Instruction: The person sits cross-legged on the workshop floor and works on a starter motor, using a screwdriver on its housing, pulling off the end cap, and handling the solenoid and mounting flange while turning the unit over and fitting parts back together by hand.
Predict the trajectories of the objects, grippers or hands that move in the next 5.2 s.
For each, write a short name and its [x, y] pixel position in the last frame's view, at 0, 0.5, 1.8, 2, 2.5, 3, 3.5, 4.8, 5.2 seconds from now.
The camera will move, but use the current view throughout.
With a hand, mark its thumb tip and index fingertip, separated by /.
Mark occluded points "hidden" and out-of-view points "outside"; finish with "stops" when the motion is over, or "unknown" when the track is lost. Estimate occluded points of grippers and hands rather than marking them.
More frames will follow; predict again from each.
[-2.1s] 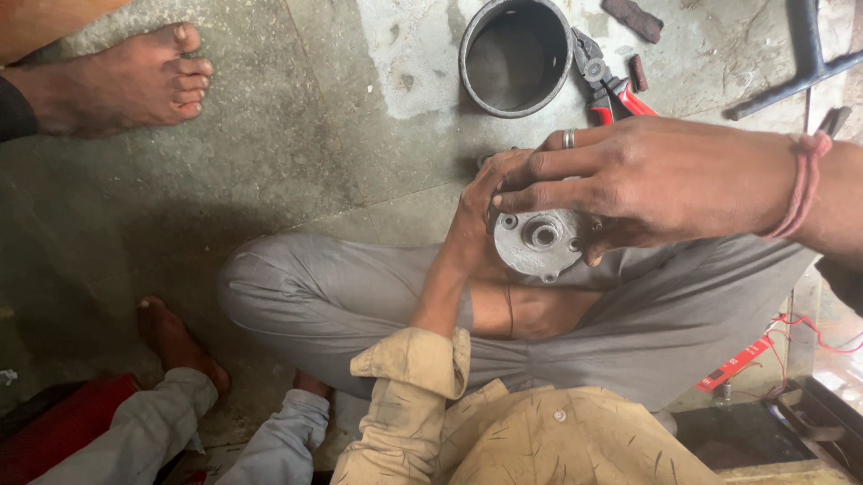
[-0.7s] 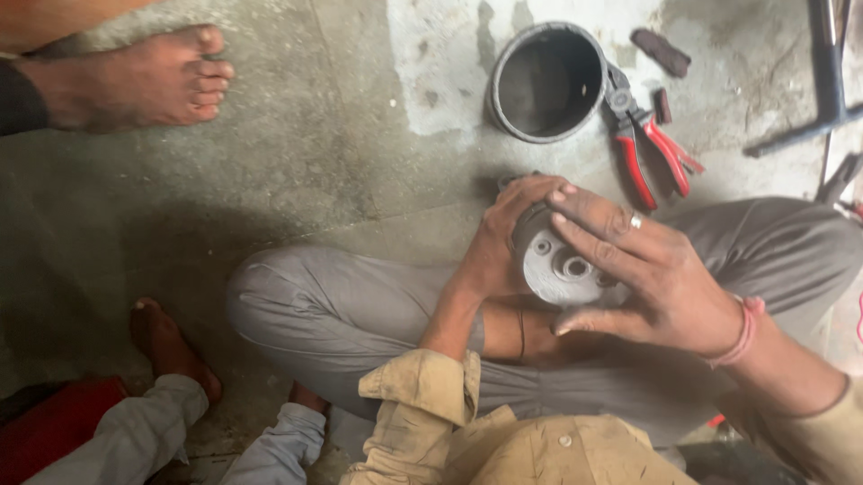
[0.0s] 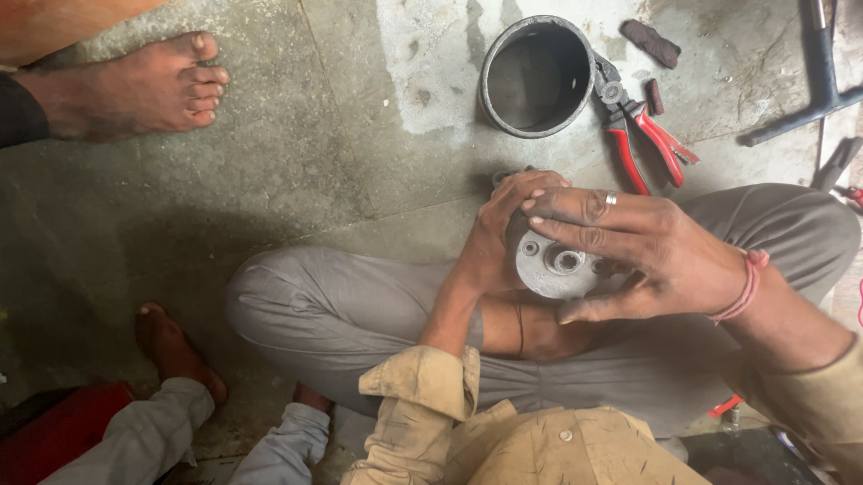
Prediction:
starter motor with grey end cap: [560, 256] [555, 248] [554, 243] [557, 245] [553, 240] [545, 239] [537, 232] [584, 217] [593, 225]
left hand: [569, 263]/[555, 184] [570, 264]/[555, 181] [565, 259]/[553, 182] [565, 265]/[554, 179] [566, 269]/[559, 181] [561, 269]/[555, 186] [563, 262]/[553, 181] [595, 264]/[567, 155] [607, 247]/[583, 149]
right hand: [571, 316]/[542, 219] [551, 313]/[567, 193] [560, 304]/[572, 176] [564, 308]/[575, 171] [669, 199]/[714, 88] [682, 93]/[704, 73] [678, 97]/[698, 75] unknown

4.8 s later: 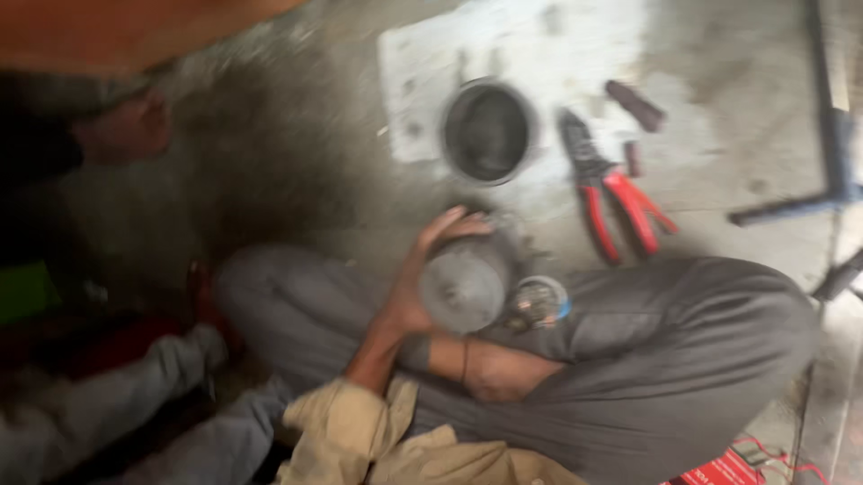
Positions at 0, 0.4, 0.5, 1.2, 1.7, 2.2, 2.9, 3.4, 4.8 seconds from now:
starter motor with grey end cap: [471, 279] [461, 290] [457, 291] [455, 290] [445, 286] [453, 295] [441, 284] [438, 281] [440, 288]
screwdriver with yellowish handle: hidden hidden [747, 408] [473, 301] [378, 319] [438, 283] [399, 307] [403, 314] [408, 311]
left hand: [482, 325]/[454, 219] [483, 313]/[447, 220] [479, 311]/[443, 222] [475, 327]/[439, 219] [464, 303]/[431, 227] [463, 312]/[429, 222] [444, 291]/[422, 243] [434, 318]/[405, 283] [449, 327]/[405, 284]

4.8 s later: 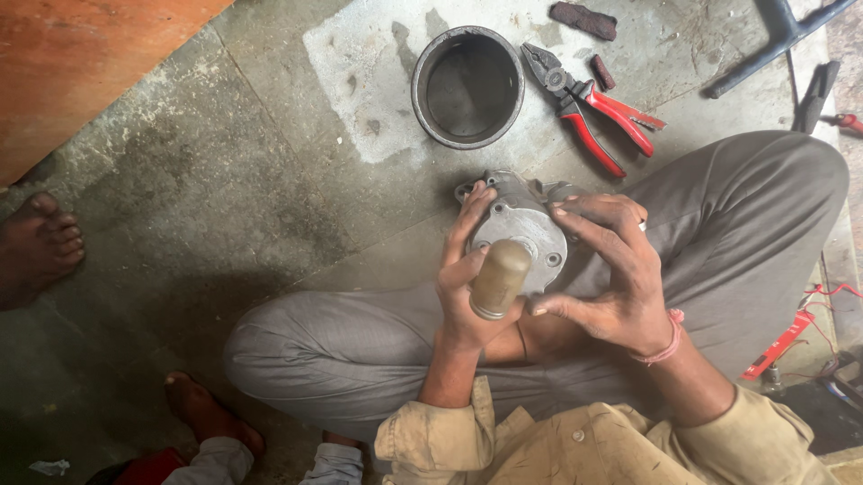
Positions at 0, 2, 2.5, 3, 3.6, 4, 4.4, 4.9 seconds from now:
screwdriver with yellowish handle: [499, 279] [505, 297] [507, 298] [503, 297] [495, 291] [484, 298] stops
left hand: [543, 278]/[491, 249] [529, 261]/[485, 240] [537, 267]/[484, 242] [533, 266]/[481, 238] [536, 263]/[486, 244] [555, 277]/[486, 256] stops

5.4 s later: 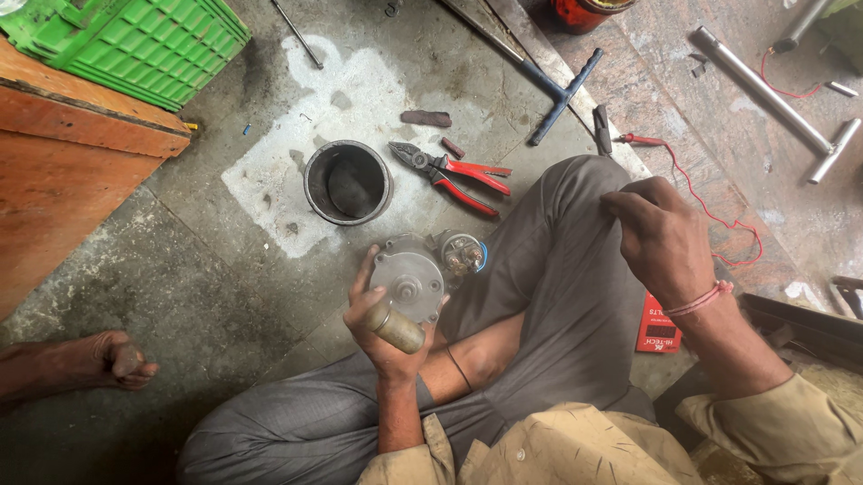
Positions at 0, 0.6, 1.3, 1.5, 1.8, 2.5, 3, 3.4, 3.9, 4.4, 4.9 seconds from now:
small screw with washer: [603, 203] [607, 201] [604, 202] [603, 203] [606, 207] [607, 199] [436, 183] [416, 202] [405, 189] stops
left hand: [449, 297]/[382, 289] [451, 297]/[382, 286] [449, 298]/[382, 289] [449, 299]/[381, 290] [449, 298]/[381, 290] [450, 293]/[377, 281] [451, 290]/[372, 262] [455, 292]/[373, 263] [382, 291]/[345, 233] [404, 201]/[396, 184] [400, 203]/[390, 188]
right hand: [627, 216]/[606, 199] [621, 204]/[616, 197] [622, 209]/[609, 201] [616, 210]/[608, 199] [607, 203]/[615, 196] [622, 191]/[613, 197] [450, 175]/[441, 184] [427, 193]/[420, 192] [417, 184]/[411, 182] [414, 179]/[411, 182] [413, 173]/[412, 188]

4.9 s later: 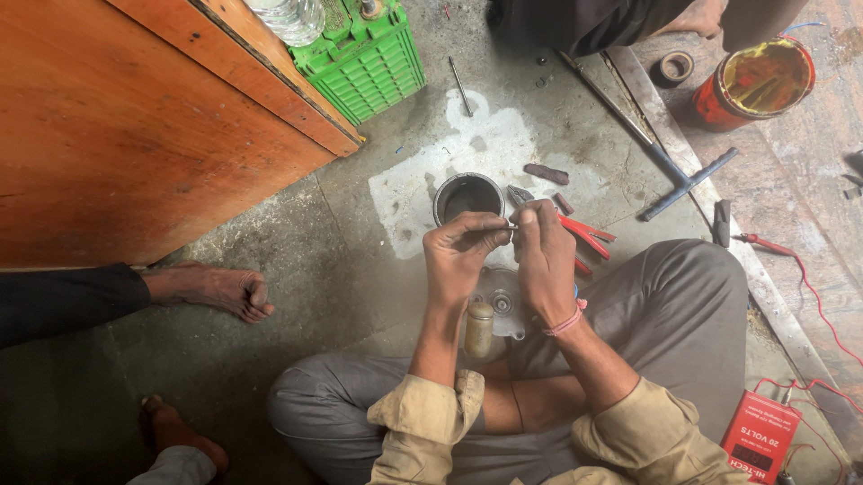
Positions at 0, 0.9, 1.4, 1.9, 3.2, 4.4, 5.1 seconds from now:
left hand: [505, 235]/[501, 221] [501, 232]/[489, 200] [500, 231]/[495, 206] [498, 232]/[493, 210] [501, 236]/[494, 206] [503, 236]/[491, 200] [504, 238]/[489, 195]

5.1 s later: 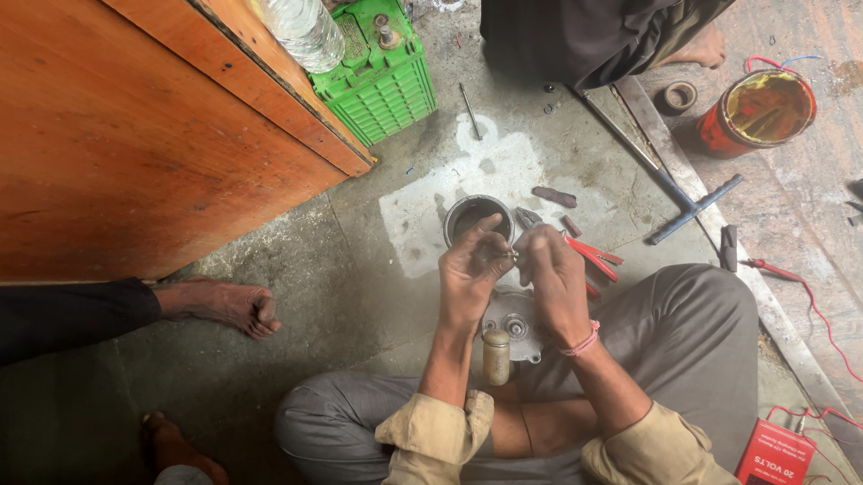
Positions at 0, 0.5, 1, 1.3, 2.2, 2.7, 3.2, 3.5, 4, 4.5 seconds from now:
left hand: [515, 262]/[501, 220] [514, 262]/[499, 217] [511, 258]/[487, 209] [511, 260]/[475, 203] [509, 261]/[472, 206] [512, 262]/[473, 203] [510, 259]/[468, 203] [510, 255]/[464, 203] [516, 259]/[480, 205] [513, 254]/[469, 204]
right hand: [529, 242]/[523, 261] [522, 239]/[523, 262] [521, 243]/[518, 256] [518, 245]/[519, 258] [511, 252]/[515, 257] [518, 239]/[518, 257] [519, 239]/[518, 251] [517, 242]/[516, 250] [523, 235]/[522, 256] [515, 243]/[518, 249]

